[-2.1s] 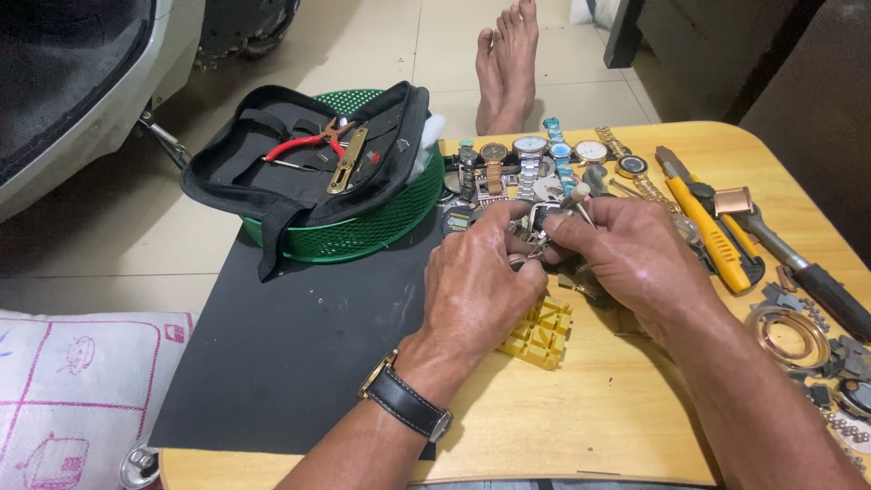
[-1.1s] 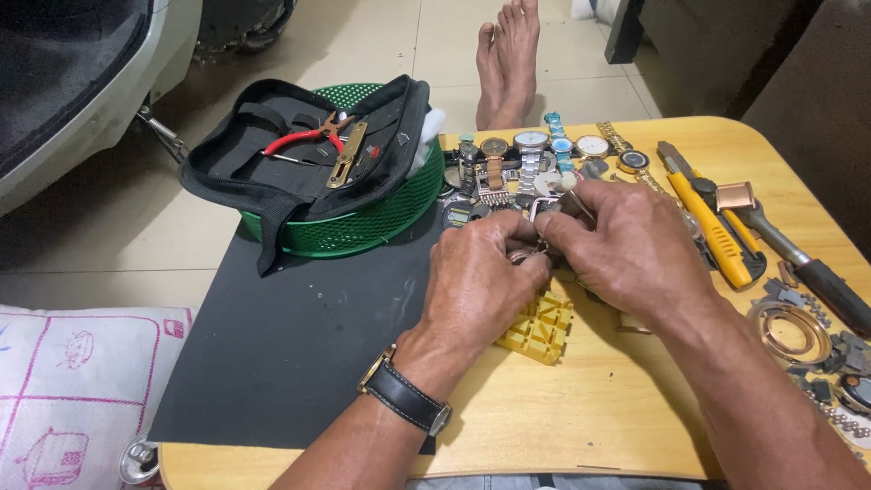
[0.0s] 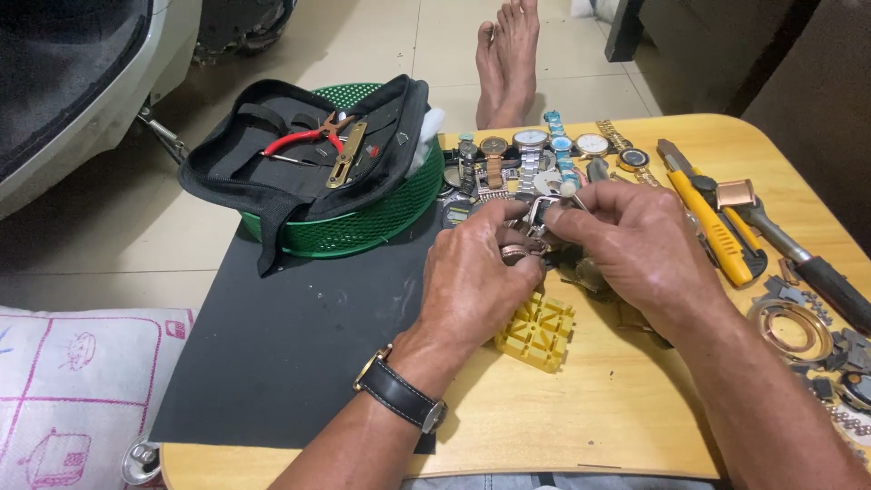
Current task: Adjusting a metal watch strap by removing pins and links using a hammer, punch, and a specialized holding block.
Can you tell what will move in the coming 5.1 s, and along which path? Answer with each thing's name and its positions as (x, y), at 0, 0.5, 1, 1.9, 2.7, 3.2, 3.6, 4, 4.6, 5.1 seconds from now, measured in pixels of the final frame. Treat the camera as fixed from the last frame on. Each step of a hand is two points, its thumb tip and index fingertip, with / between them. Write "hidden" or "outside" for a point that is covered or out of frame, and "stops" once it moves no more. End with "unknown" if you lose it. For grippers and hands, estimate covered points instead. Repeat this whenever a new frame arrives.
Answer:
rose-gold metal strap watch: (517, 250) (515, 251) (500, 235) (505, 232) (528, 252) stops
small watchmaker's hammer: (580, 203) (586, 202) (573, 275) (570, 267) (602, 212) (625, 186) (619, 189) (622, 185) (614, 190) (608, 191)
yellow plastic holding block: (536, 332) (536, 332) (526, 333) (530, 310) (556, 275) stops
left hand: (525, 271)/(520, 211) (522, 268)/(527, 225) (524, 241)/(514, 209) (513, 238)/(521, 202) (544, 264)/(550, 246) (546, 265)/(546, 247) (531, 264)/(539, 244) (535, 255)/(542, 245) (539, 260)/(543, 254) (540, 262)/(542, 251)
right hand: (558, 222)/(565, 232) (567, 226)/(572, 239) (563, 313)/(582, 314) (554, 314)/(582, 314) (570, 241)/(590, 250) (583, 202)/(587, 219) (578, 208)/(584, 210) (581, 200)/(586, 208) (576, 209)/(580, 210) (573, 213)/(579, 208)

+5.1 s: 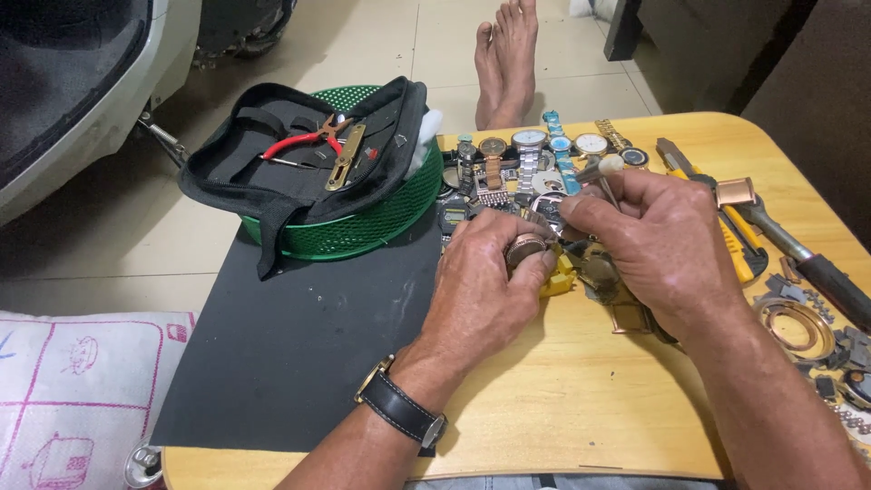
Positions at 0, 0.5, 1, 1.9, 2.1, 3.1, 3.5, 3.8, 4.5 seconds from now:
thin metal pin punch: (566, 225) (568, 226) (569, 227) (569, 227) (571, 227) (565, 227) (564, 228) (564, 224) (579, 202)

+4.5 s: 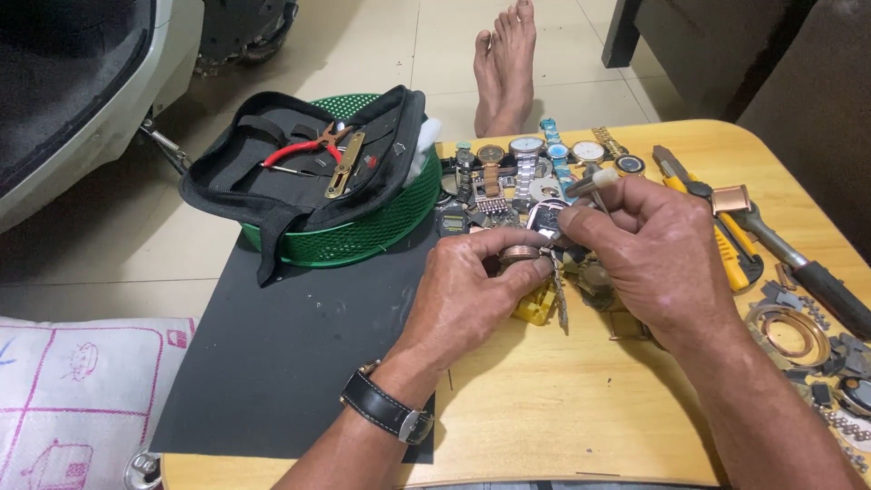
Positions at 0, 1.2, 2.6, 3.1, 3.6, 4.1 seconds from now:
small watchmaker's hammer: (599, 200) (599, 202) (595, 218) (569, 244) (575, 232) (581, 220)
right hand: (573, 222)/(579, 216) (558, 219)/(575, 216) (570, 245)/(571, 242) (565, 266)/(575, 276) (565, 256)/(574, 273) (564, 250)/(573, 262)

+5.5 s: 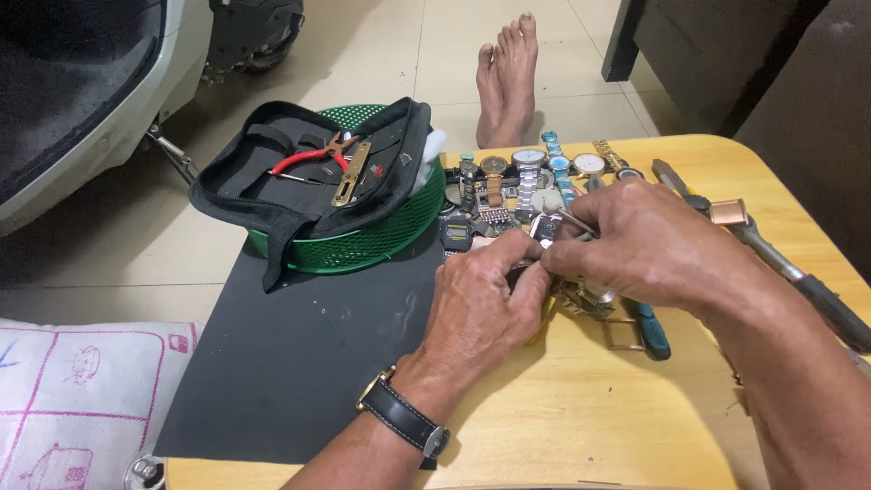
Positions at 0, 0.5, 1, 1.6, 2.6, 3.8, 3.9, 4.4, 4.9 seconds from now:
small watchmaker's hammer: (578, 223) (660, 204) (590, 230) (639, 263) (636, 284) (623, 278) (623, 278) (623, 278) (618, 267)
thin metal pin punch: (548, 237) (553, 239) (552, 239) (557, 242) (561, 239) (573, 230) stops
left hand: (535, 273)/(542, 267) (541, 263)/(542, 268) (540, 266)/(541, 271) (541, 267)/(541, 271) (540, 269)/(538, 274) (539, 278)/(534, 246) stops
right hand: (556, 259)/(573, 272) (673, 163)/(651, 189) (595, 219)/(581, 246) (625, 226)/(613, 245) (606, 205)/(596, 218) (565, 239)/(566, 236) (567, 243)/(568, 241) (569, 242)/(569, 232) (558, 246)/(568, 250)

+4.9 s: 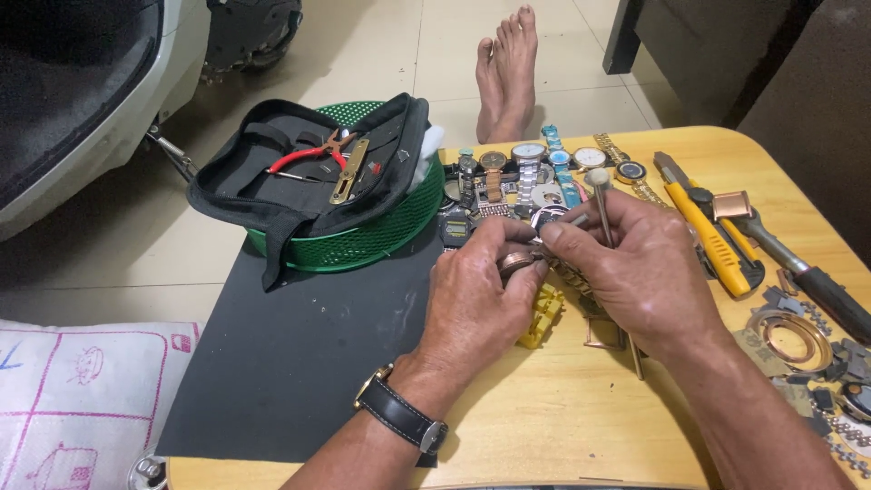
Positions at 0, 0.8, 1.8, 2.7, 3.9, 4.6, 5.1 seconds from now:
rose-gold metal strap watch: (517, 261) (518, 259) (515, 258) (514, 256) (482, 245) (494, 227) (479, 229)
small watchmaker's hammer: (615, 259) (579, 226) (606, 248) (606, 242) (634, 221) (711, 281) (711, 281)
thin metal pin punch: (570, 225) (550, 217) (573, 217) (576, 218) hidden hidden hidden
left hand: (534, 271)/(531, 243) (528, 273)/(529, 241) (534, 268)/(524, 226) (531, 266)/(524, 221) (514, 236)/(513, 229) (480, 216)/(491, 200) (496, 242)/(489, 193)
right hand: (555, 238)/(565, 242) (540, 236)/(553, 248) (563, 227)/(565, 232) (556, 230)/(563, 238) (610, 244)/(632, 256) (603, 271)/(598, 273) (602, 349)/(600, 320)

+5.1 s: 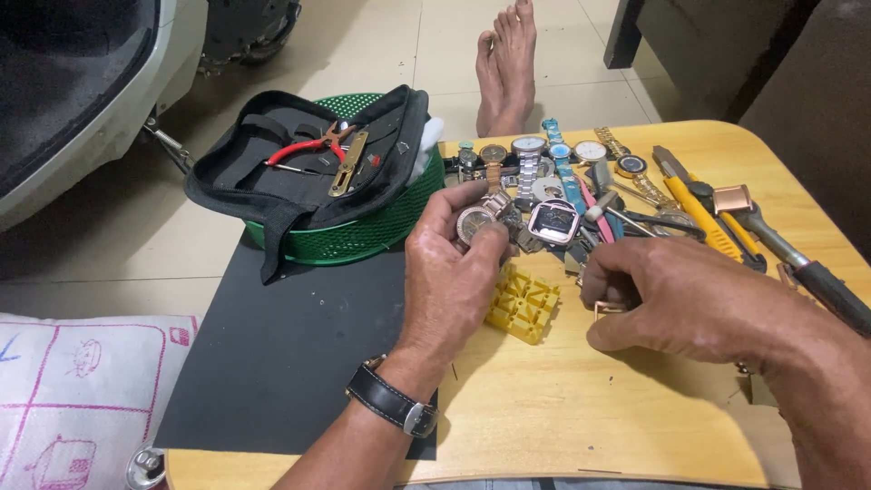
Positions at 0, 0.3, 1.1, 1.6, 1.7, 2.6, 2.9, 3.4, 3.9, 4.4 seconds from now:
rose-gold metal strap watch: (479, 222) (474, 218) (448, 207) (438, 208) (437, 209) (483, 228) (485, 228) (476, 223) (448, 193) (459, 202)
yellow plastic holding block: (521, 304) (521, 304) (621, 229) (643, 223) stops
square rose-gold watch frame: (608, 316) (600, 226) hidden hidden hidden hidden hidden hidden hidden hidden
left hand: (496, 235)/(488, 185) (488, 231)/(483, 183) (449, 204)/(451, 178) (440, 206)/(440, 173) (440, 206)/(441, 174) (495, 226)/(491, 181) (496, 230)/(499, 188) (488, 228)/(490, 184) (452, 206)/(452, 153) (468, 212)/(464, 156)
right hand: (602, 342)/(600, 314) (605, 247)/(611, 229) (618, 264)/(630, 203) (522, 214)/(517, 212) (494, 212)/(488, 193) (513, 216)/(509, 213) (515, 216)/(514, 213) (514, 218)/(515, 216) (528, 252)/(513, 237) (496, 273)/(498, 278)

